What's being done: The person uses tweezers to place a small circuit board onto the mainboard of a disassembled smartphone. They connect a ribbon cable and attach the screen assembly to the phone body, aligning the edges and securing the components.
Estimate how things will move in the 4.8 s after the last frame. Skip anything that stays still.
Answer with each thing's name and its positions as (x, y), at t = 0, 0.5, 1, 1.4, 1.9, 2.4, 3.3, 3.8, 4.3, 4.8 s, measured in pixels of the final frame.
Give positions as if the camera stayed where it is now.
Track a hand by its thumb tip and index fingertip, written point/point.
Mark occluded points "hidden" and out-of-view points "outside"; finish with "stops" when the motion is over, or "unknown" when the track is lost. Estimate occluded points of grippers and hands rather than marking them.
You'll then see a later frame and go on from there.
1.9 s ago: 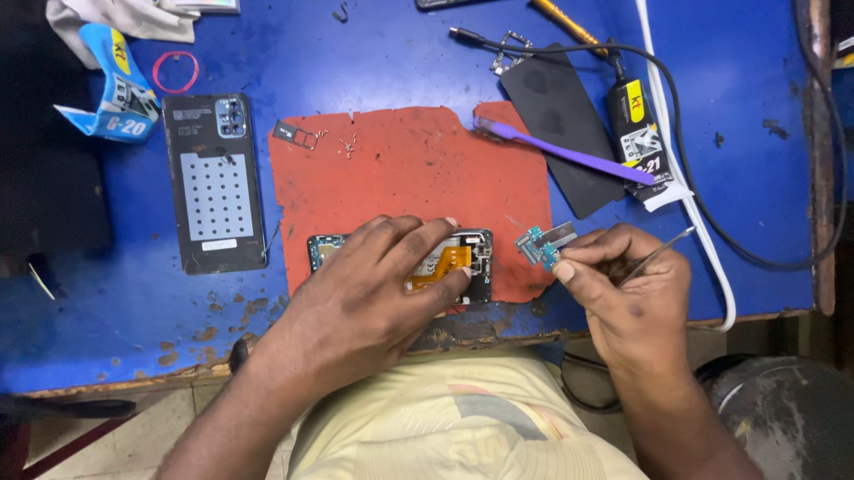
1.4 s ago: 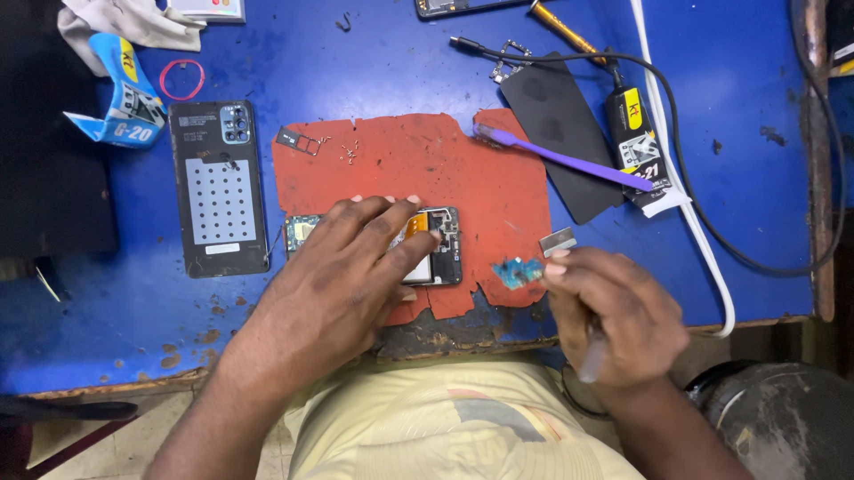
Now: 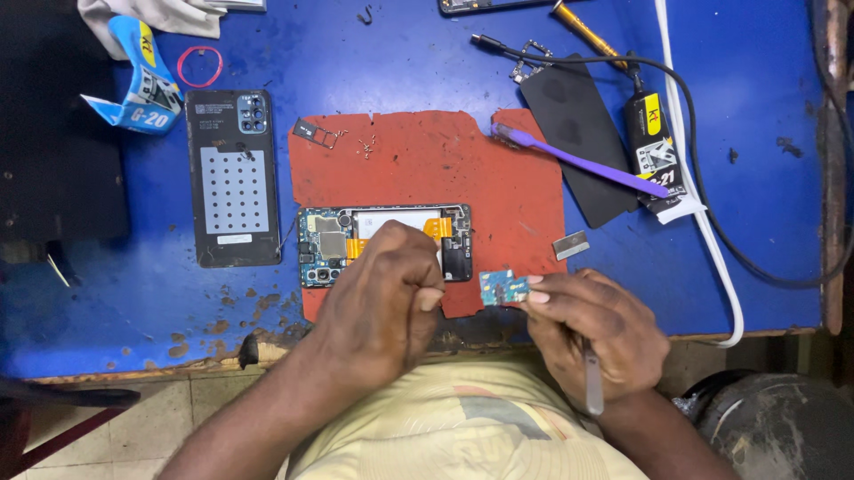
small teal circuit board: (504, 288) (537, 256) (507, 267) (485, 236) (410, 131) (398, 113) (399, 121) (403, 125) (403, 124) (404, 116)
purple toothbrush: (579, 161) (579, 161) (579, 161) (579, 161) (538, 165) (459, 131) (494, 128) (492, 129) (495, 126) (484, 137)
short perforated silver tweezers: (591, 368) (639, 337) (614, 316) (564, 264) (515, 213) stops
left hand: (445, 284)/(431, 276) (419, 307)/(446, 273) (363, 215)/(406, 158) (467, 242)/(507, 195) (409, 154)/(424, 91) (400, 155)/(420, 78) (396, 159)/(416, 82) (397, 166)/(422, 90) (399, 159)/(421, 86) (404, 156)/(425, 75)
right hand: (522, 292)/(548, 290) (561, 262)/(580, 264) (531, 270)/(558, 262) (516, 241)/(532, 230) (540, 180)/(537, 149) (454, 144)/(436, 108) (465, 135)/(469, 120) (463, 148)/(456, 110) (470, 156)/(461, 105) (465, 169)/(452, 123)

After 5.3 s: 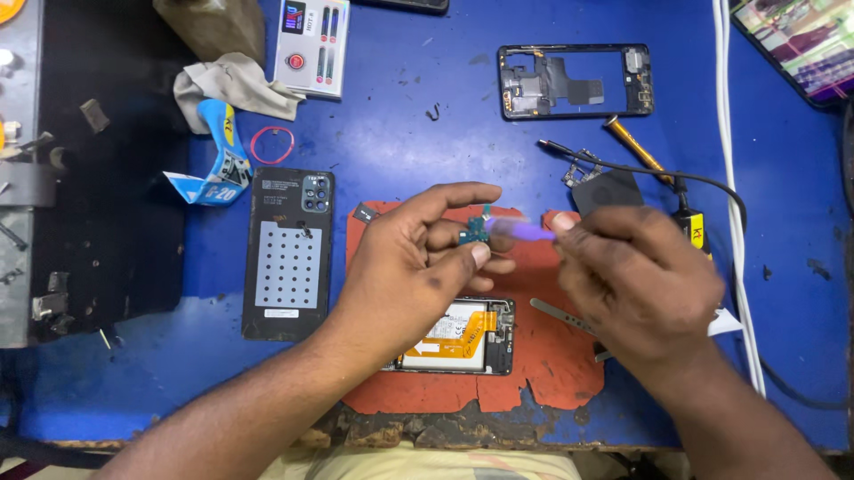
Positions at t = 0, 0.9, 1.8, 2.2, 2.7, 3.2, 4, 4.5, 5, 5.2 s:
small teal circuit board: (476, 231) (484, 244) (429, 343) (389, 393) (23, 420) outside (441, 391) (471, 413) (453, 417) (450, 416)
purple toothbrush: (574, 239) (586, 224) (588, 236) stops
long plain steel tweezers: (104, 339) (104, 339) (104, 339) (104, 339) (73, 353) (154, 465) (700, 384) (631, 443) outside outside
left hand: (478, 250)/(496, 200) (482, 248)/(488, 242) (417, 341)/(414, 323) (376, 397)/(380, 381) (51, 385)/(23, 402) outside (440, 426)/(472, 380) (457, 400)/(460, 400) (458, 412)/(451, 406) (457, 411)/(451, 405)
right hand: (564, 233)/(560, 214) (582, 242)/(593, 207) (628, 342)/(625, 313) (614, 331)/(606, 303) (593, 314)/(598, 295) (496, 388)/(494, 371) (633, 385)/(634, 366) (552, 443)/(568, 427) (508, 458)/(534, 456) (510, 463)/(531, 459)

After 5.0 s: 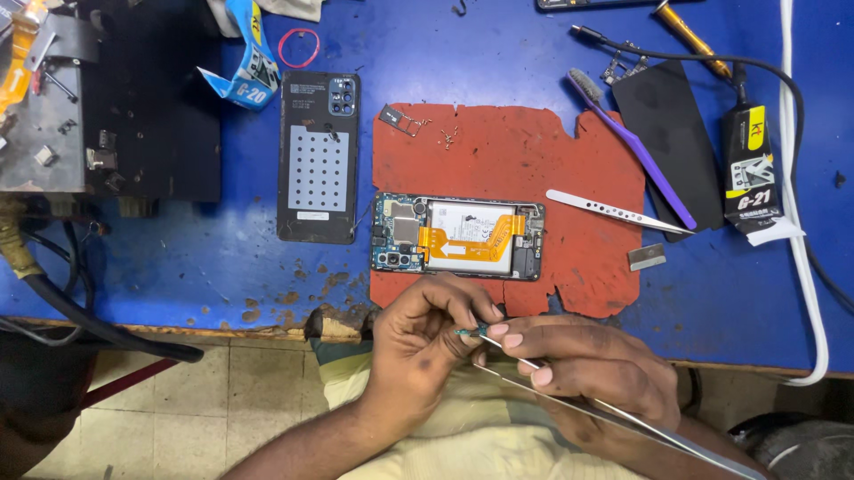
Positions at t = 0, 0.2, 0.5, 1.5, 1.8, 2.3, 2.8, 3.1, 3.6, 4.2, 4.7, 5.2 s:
small teal circuit board: (468, 333) (466, 333) (470, 332) (483, 322) (479, 317) (480, 327) (490, 347) (480, 336) (465, 321) (473, 336) (465, 341) (464, 342)
long plain steel tweezers: (627, 419) (623, 419) (619, 421) (664, 288) (650, 300) (636, 318) (613, 366) (689, 330) (631, 378) (594, 422) (598, 420) (602, 395)
left hand: (473, 328)/(467, 323) (472, 328)/(467, 323) (472, 328)/(468, 323) (473, 321)/(466, 315) (469, 320)/(471, 306) (464, 325)/(486, 313) (482, 350)/(486, 342) (450, 321)/(454, 313) (468, 324)/(471, 314) (462, 326)/(477, 324) (455, 337)/(475, 335) (472, 327)/(476, 335)
right hand: (522, 371)/(547, 366) (524, 376)/(545, 369) (530, 380)/(548, 371) (609, 311)/(604, 284) (615, 321)/(601, 305) (595, 337)/(590, 322) (547, 360)/(553, 354) (620, 339)/(629, 325) (546, 363)/(575, 357) (514, 384)/(544, 373) (511, 397)/(541, 377) (527, 382)/(551, 373)

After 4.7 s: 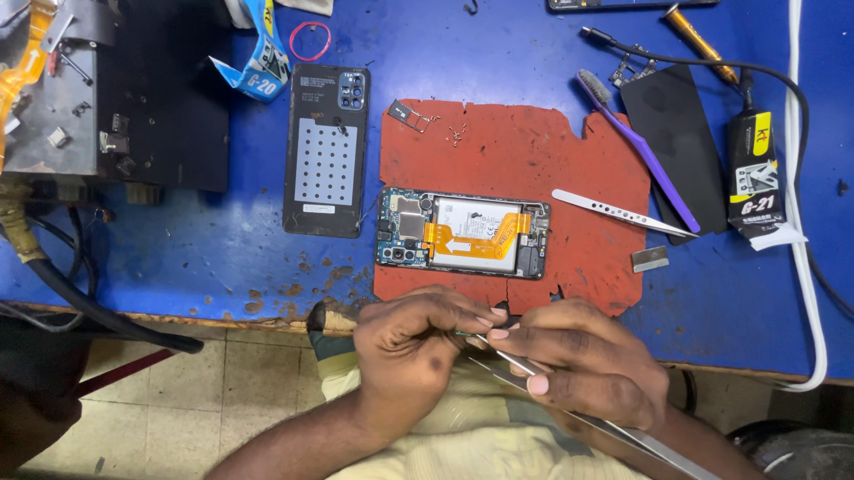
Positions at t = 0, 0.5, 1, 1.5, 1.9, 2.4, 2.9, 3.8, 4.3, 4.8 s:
long plain steel tweezers: (600, 416) (605, 392) (613, 404) (601, 408) (597, 412) (604, 416) (616, 419) (590, 421) (595, 400) (604, 388)
left hand: (458, 331)/(479, 328) (476, 321)/(479, 329) (466, 319)/(476, 320) (452, 323)/(471, 323) (465, 319)/(473, 329) (479, 322)/(480, 331) (460, 323)/(474, 325) (445, 327)/(465, 327) (460, 328)/(480, 334) (466, 321)/(477, 331)
right hand: (514, 391)/(546, 371) (530, 376)/(555, 368) (541, 385)/(557, 369) (510, 378)/(533, 362) (509, 377)/(532, 368) (534, 393)/(541, 378) (540, 394)/(552, 379) (510, 392)/(520, 368) (523, 387)/(540, 371) (525, 385)/(551, 363)

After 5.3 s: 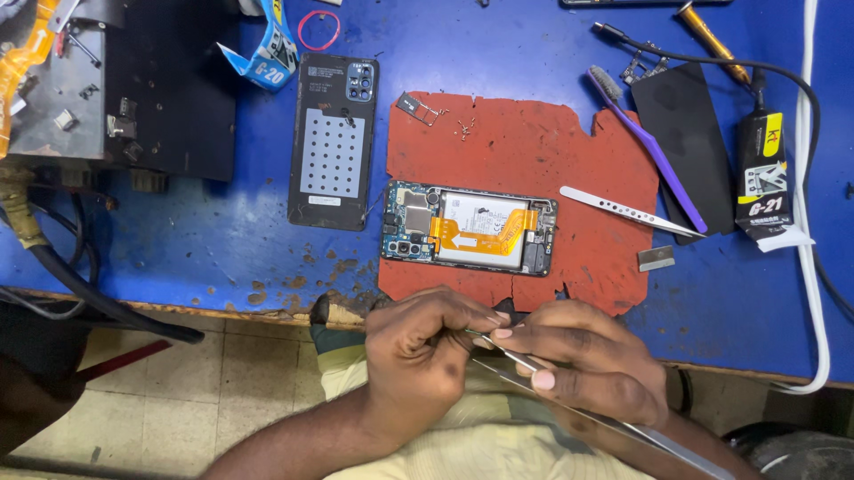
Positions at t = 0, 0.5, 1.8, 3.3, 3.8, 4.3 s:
small teal circuit board: (476, 333) (476, 329) (475, 328) (494, 322) (490, 324) (497, 334)
long plain steel tweezers: (607, 417) (597, 416) (598, 379) (619, 332) (646, 304) (684, 320)
left hand: (468, 317)/(480, 326) (479, 319)/(491, 327) (477, 320)/(484, 327) (489, 316)/(511, 267) (483, 318)/(484, 295) (490, 347)/(501, 301)
right hand: (514, 384)/(544, 370) (522, 382)/(548, 371) (540, 380)/(558, 354) (560, 338)/(575, 315) (583, 334)/(590, 313) (605, 321)/(630, 310)

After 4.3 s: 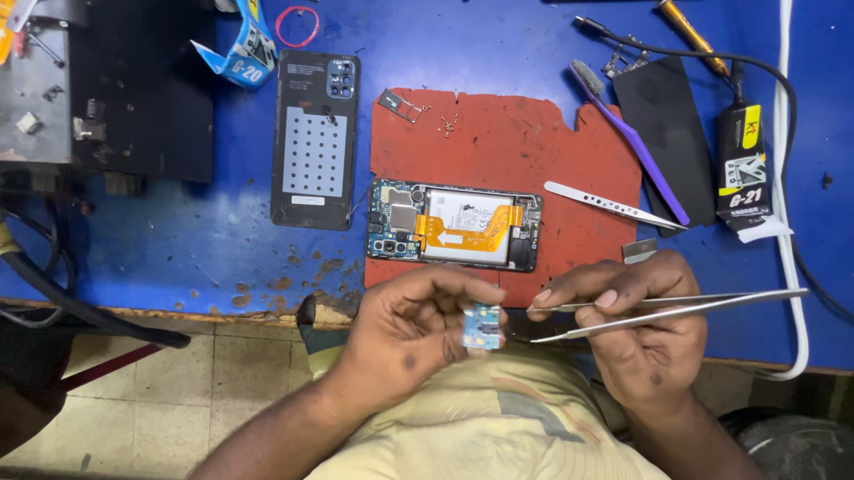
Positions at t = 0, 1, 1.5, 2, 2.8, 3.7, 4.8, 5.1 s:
small teal circuit board: (482, 327) (458, 306) (451, 310) (448, 319) (443, 316) (444, 318) (445, 323) (445, 314)
long plain steel tweezers: (667, 308) (631, 396) (593, 414) (585, 416) (594, 407) (563, 412) (588, 392) (602, 355)
left hand: (475, 341)/(486, 293) (474, 313)/(476, 305) (473, 303)/(469, 307) (482, 320)/(467, 323) (475, 312)/(463, 314) (476, 317)/(468, 319) (443, 326)/(467, 320) (470, 308)/(474, 316)
right hand: (589, 311)/(614, 300) (535, 366)/(566, 351) (507, 360)/(530, 344) (501, 369)/(526, 360) (509, 376)/(523, 359) (506, 379)/(520, 366) (507, 372)/(519, 353) (537, 353)/(546, 333)

